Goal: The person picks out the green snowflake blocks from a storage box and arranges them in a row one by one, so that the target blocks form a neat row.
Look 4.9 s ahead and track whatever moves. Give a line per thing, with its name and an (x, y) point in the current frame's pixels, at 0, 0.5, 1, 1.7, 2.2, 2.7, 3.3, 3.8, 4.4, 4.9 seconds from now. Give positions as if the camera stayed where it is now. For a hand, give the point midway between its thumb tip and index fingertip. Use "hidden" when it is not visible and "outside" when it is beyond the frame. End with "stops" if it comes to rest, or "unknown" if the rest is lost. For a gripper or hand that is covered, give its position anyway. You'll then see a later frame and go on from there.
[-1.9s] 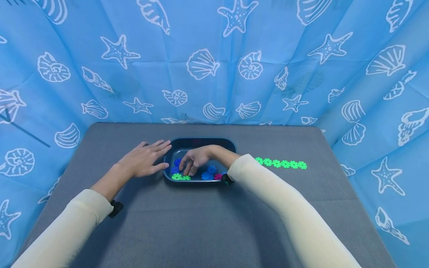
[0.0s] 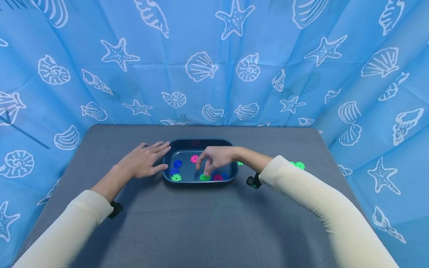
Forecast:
green snowflake block: (205, 177) (235, 164) (273, 158) (305, 163) (309, 165) stops
right hand: (205, 171) (236, 158) (276, 150) (313, 159) (316, 162) (316, 160) (280, 130) (234, 124) (198, 158) (183, 167)

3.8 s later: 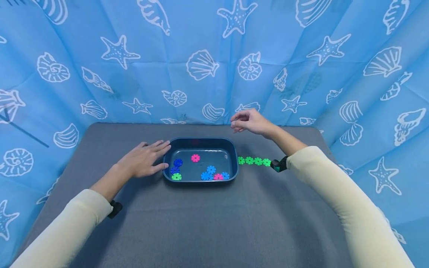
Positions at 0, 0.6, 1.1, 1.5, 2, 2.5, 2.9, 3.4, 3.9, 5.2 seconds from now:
green snowflake block: (176, 177) (176, 177) (176, 177) (176, 177) (176, 178) (175, 179) (177, 178) (198, 176) (241, 164) (317, 163)
right hand: (235, 124) (199, 157) (184, 166) (180, 170) (176, 175) (177, 176) (181, 175) (200, 173) (244, 161) (324, 160)

